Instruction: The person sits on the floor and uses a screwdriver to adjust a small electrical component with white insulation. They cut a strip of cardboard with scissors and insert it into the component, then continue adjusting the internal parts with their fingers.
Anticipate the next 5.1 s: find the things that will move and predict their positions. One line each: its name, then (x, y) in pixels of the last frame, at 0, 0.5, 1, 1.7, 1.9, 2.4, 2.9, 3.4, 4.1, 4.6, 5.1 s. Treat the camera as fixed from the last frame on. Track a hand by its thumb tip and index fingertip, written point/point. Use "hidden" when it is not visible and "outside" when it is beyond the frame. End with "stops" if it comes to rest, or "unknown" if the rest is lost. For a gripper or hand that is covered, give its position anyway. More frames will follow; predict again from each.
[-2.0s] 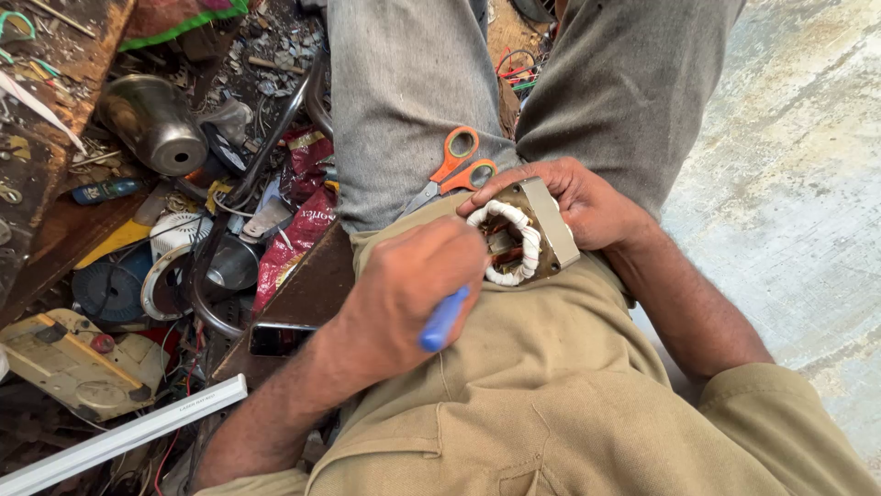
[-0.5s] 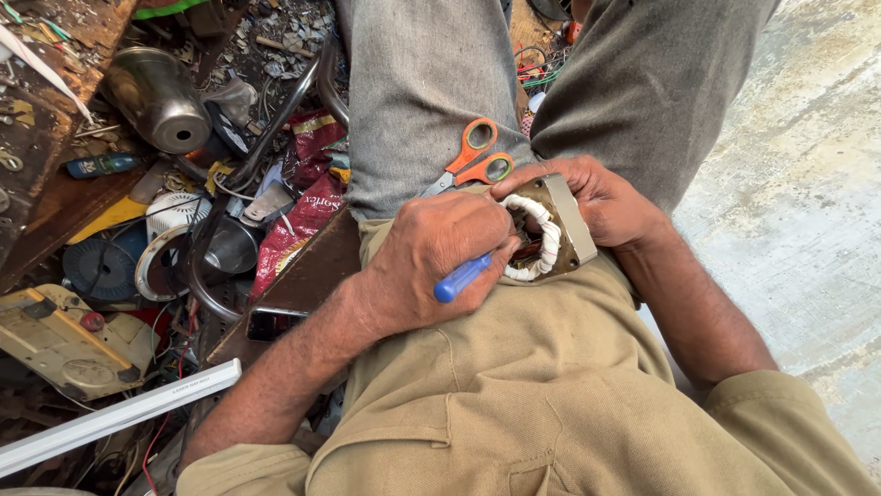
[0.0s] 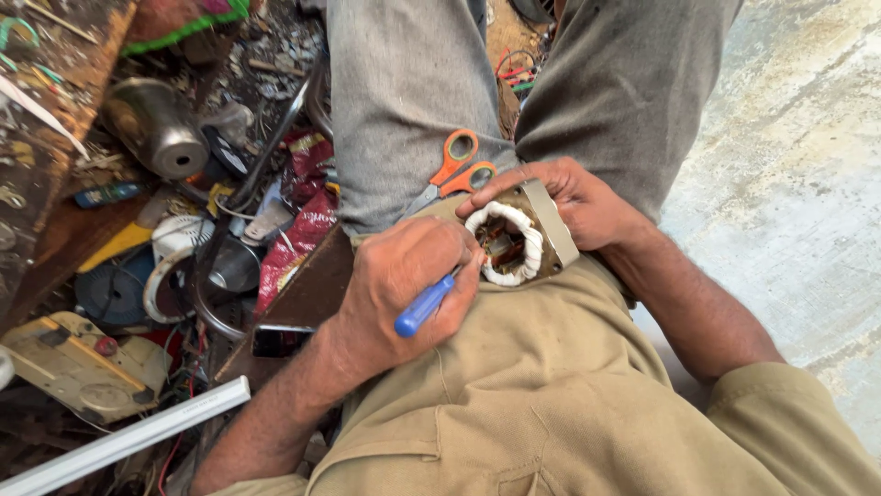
blue-handled screwdriver: (427, 303) (486, 294) (472, 311) (479, 326) (484, 324) (512, 295) (505, 311) (494, 311) stops
left hand: (472, 263)/(458, 262) (453, 294)/(475, 262) (455, 276)/(483, 248) (460, 277)/(471, 253) (458, 277)/(463, 259) (482, 264)/(474, 262) (478, 271)/(472, 265) (476, 268)/(476, 258) (475, 269)/(494, 250) (475, 264)/(494, 247) (475, 269)/(504, 246)
right hand: (514, 226)/(482, 199) (512, 241)/(478, 215) (503, 241)/(462, 215) (511, 248)/(463, 218) (505, 248)/(460, 220) (518, 234)/(473, 210) (520, 237)/(481, 211) (518, 240)/(476, 209) (515, 237)/(481, 213) (510, 243)/(479, 211) (521, 242)/(483, 214)

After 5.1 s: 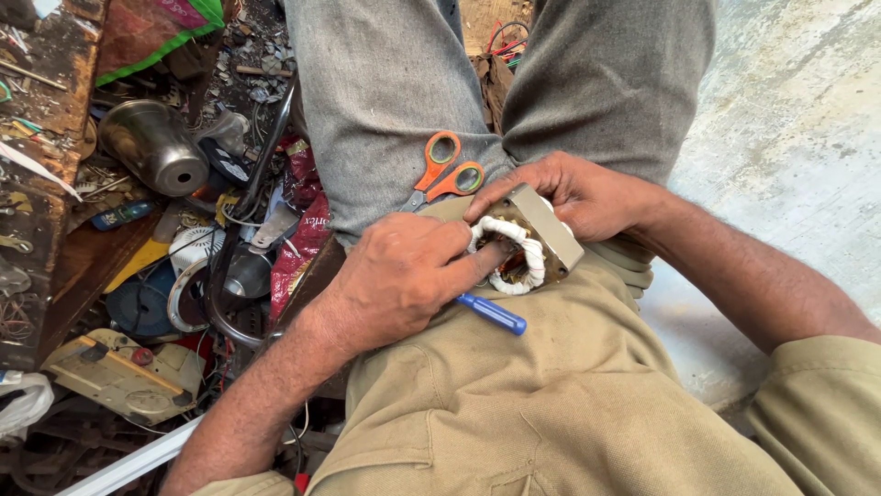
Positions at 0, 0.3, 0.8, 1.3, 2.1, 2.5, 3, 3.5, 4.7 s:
motor stator with white insulation: (524, 242) (513, 252) (515, 235) (599, 267) (582, 267) (578, 266) (582, 264) (578, 265) (544, 274)
blue-handled screwdriver: (490, 313) (471, 332) (276, 223) (390, 210) (520, 254) (477, 234) (516, 248) (494, 260) (477, 357)
left hand: (468, 274)/(496, 248) (456, 294)/(470, 274) (374, 208)/(394, 206) (504, 240)/(512, 225) (538, 258)/(557, 224) (550, 242)/(559, 215) (547, 252)/(565, 222) (546, 256)/(554, 227) (469, 300)/(497, 277)
right hand: (517, 239)/(475, 214) (500, 246)/(460, 228) (508, 227)/(472, 200) (579, 252)/(557, 214) (571, 261)/(548, 210) (569, 255)/(545, 209) (569, 252)/(544, 204) (564, 257)/(542, 211) (528, 261)/(493, 232)

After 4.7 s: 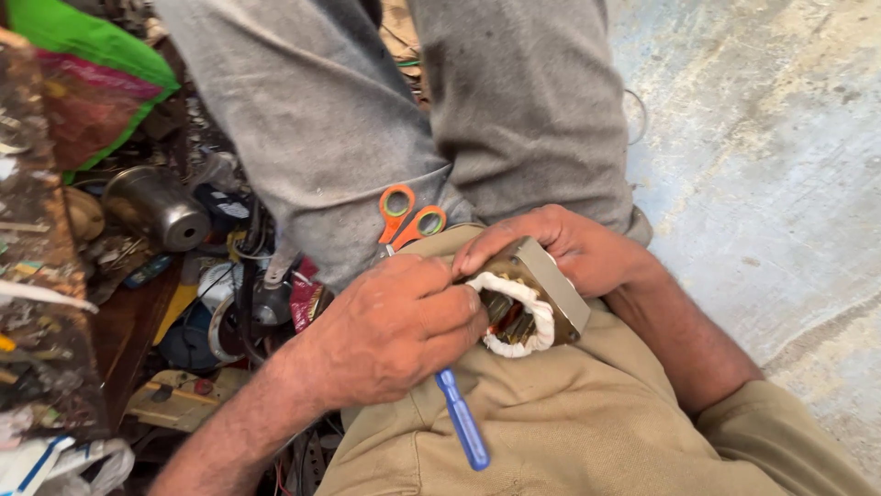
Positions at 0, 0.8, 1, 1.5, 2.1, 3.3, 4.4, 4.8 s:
motor stator with white insulation: (529, 299) (521, 280) (524, 272) (512, 286) (506, 275) (433, 177) (414, 156) (413, 165)
blue-handled screwdriver: (463, 419) (482, 401) (489, 369) (493, 359) (214, 217) outside hidden hidden
left hand: (453, 354)/(476, 326) (466, 329)/(481, 308) (469, 317)/(477, 297) (456, 335)/(469, 312) (261, 239)/(260, 221) outside (108, 395)/(95, 406) (345, 295)/(339, 303)
right hand: (512, 287)/(472, 267) (506, 287)/(468, 249) (518, 273)/(472, 236) (505, 282)/(456, 255) (493, 273)/(457, 227) (469, 150)/(394, 143) (417, 128)/(363, 122) (411, 137)/(361, 132)

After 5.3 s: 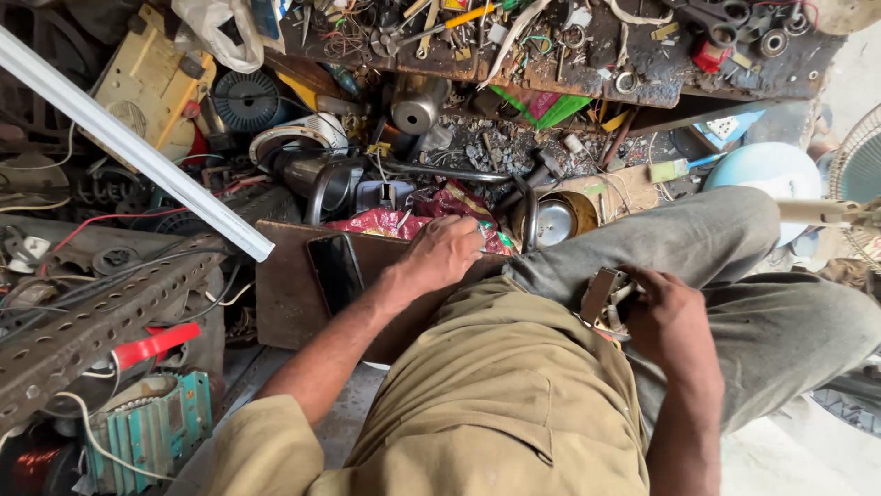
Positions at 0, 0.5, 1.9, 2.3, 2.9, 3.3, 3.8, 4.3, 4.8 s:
motor stator with white insulation: (606, 302) (769, 350) (591, 402) (590, 395) (594, 402) (589, 400) (594, 328) (555, 313) (553, 312)
orange-handled scissors: hidden (605, 325) (593, 361) (580, 349) (589, 361) (596, 361) (591, 63) (619, 21) (619, 21)
left hand: (489, 248)/(476, 250) (576, 317)/(575, 315) (588, 391)/(603, 363) (580, 373)/(590, 353) (582, 379)/(599, 358) (593, 374)/(598, 358) (573, 91)/(573, 72) (592, 87)/(595, 62) (534, 285)/(544, 279)
right hand: (635, 299)/(629, 263) (777, 352)/(778, 316) (589, 394)/(587, 350) (585, 389)/(586, 346) (588, 397)/(590, 352) (584, 392)/(586, 354) (608, 338)/(610, 299) (581, 328)/(577, 282) (567, 307)/(570, 282)

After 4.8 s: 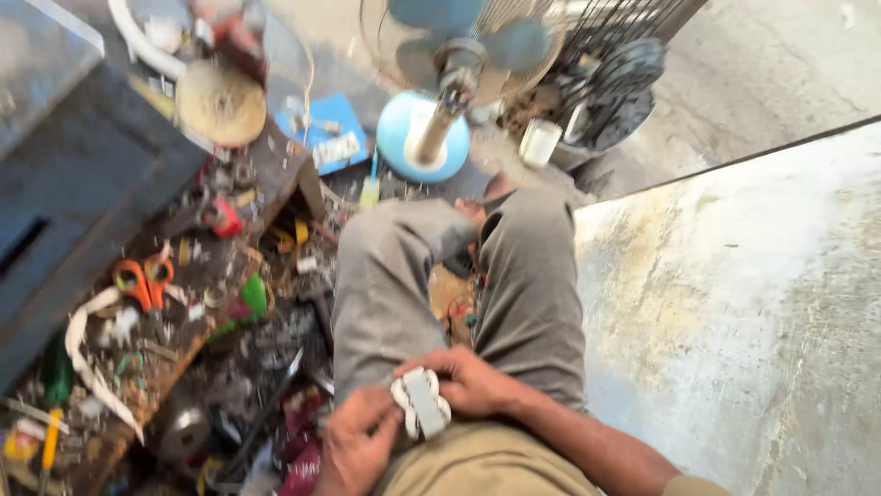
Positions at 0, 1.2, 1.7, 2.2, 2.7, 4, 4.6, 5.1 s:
motor stator with white insulation: (421, 404) (424, 394) (430, 387) (423, 390) (422, 394) (439, 396) (354, 409) (317, 387)
left hand: (390, 409)/(389, 396) (393, 420)/(390, 422) (398, 419)/(397, 415) (395, 412)/(398, 401) (392, 421)/(396, 413) (354, 450)/(342, 431) (295, 400)/(288, 384) (250, 414)/(240, 413)
right hand: (420, 390)/(398, 377) (410, 390)/(388, 380) (414, 383)/(394, 373) (409, 389)/(387, 376) (410, 395)/(388, 381) (458, 378)/(415, 368) (376, 395)/(353, 368) (341, 393)/(316, 340)

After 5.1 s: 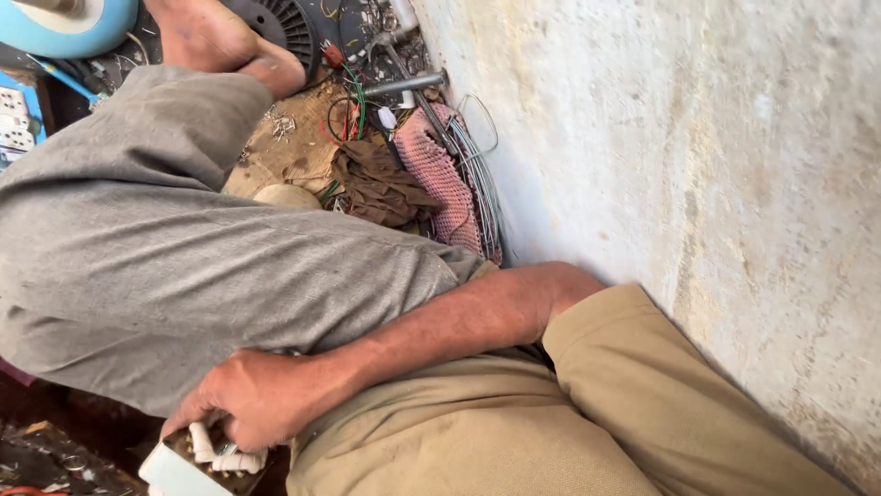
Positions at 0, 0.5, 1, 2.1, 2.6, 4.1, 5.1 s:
motor stator with white insulation: (204, 463) (231, 445) (214, 483) (145, 454) (297, 406) (285, 426) (285, 426)
yellowish cardboard strip: hidden hidden hidden hidden outside (202, 346) (125, 346)
left hand: (265, 400)/(263, 398) (218, 435)/(215, 420) (292, 448)/(151, 455) (181, 446)/(52, 460) (338, 396)/(262, 388) (4, 467)/outside (125, 429)/(72, 453)
right hand: (238, 430)/(161, 438) (261, 395)/(198, 409) (245, 424)/(162, 389) (337, 88)/(362, 87) outside (256, 224)/(249, 207) (153, 359)/(145, 341)

